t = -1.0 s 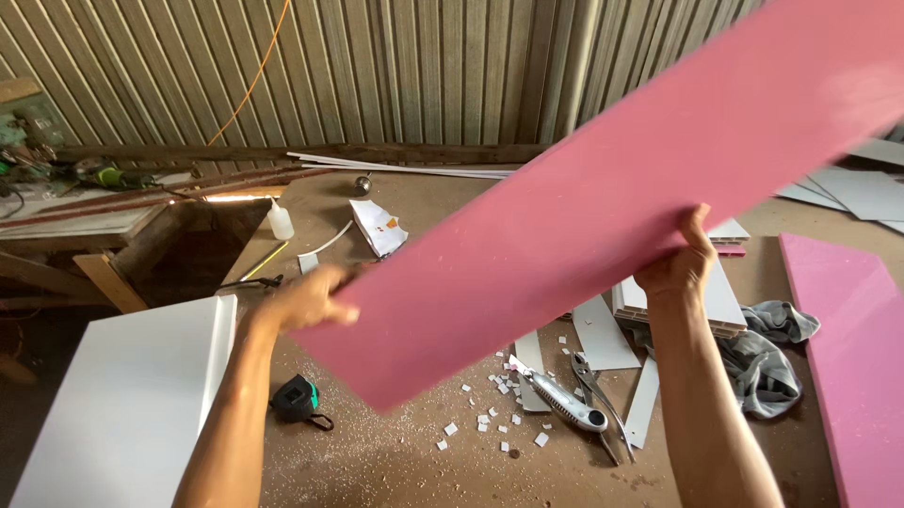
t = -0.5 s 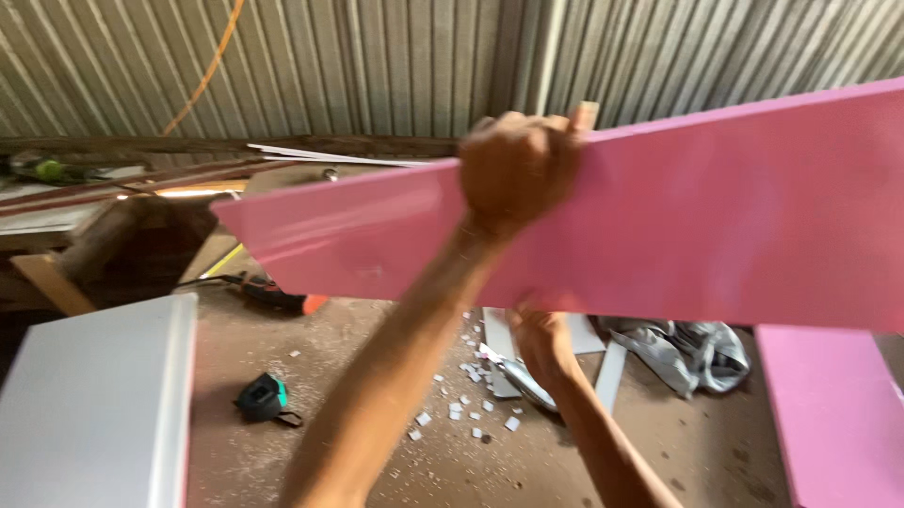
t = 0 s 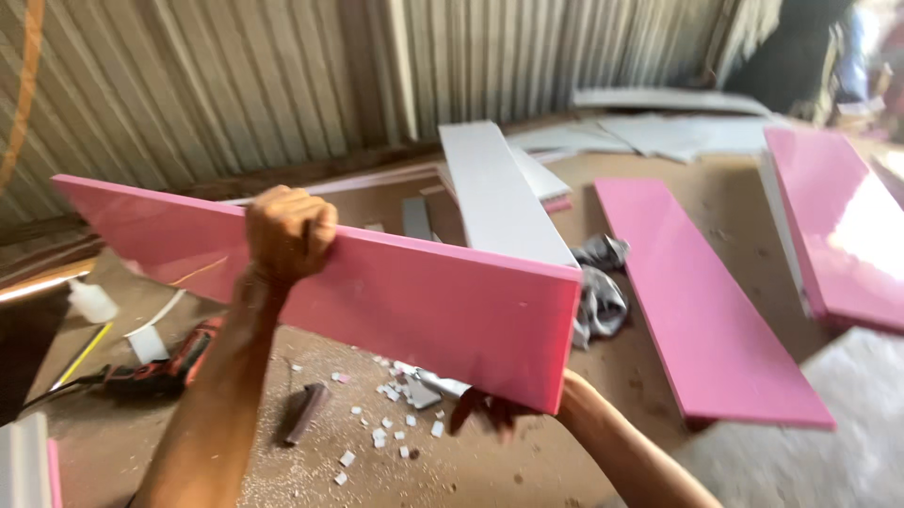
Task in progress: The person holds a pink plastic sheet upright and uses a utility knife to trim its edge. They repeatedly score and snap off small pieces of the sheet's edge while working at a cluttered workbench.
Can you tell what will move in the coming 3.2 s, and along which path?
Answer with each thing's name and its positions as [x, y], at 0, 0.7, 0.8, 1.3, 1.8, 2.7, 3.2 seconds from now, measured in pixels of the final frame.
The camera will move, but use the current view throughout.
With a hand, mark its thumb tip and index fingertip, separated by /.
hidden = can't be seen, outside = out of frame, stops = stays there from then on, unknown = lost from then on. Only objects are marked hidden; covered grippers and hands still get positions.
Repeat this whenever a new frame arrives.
long pink hollow plastic panel: [346, 294] [342, 268] [341, 275] [330, 278] [331, 268] [327, 277] [333, 263]
left hand: [325, 209]/[311, 236] [362, 230]/[366, 266] [361, 240]/[365, 279] [344, 266]/[351, 297] [374, 320]/[333, 270] [368, 324]/[357, 322] [378, 312]/[375, 312]
right hand: [478, 334]/[454, 429] [383, 359]/[368, 357] [382, 362]/[376, 354] [386, 353]/[364, 363] [374, 370]/[373, 366] [482, 371]/[496, 374] [487, 367]/[487, 365]

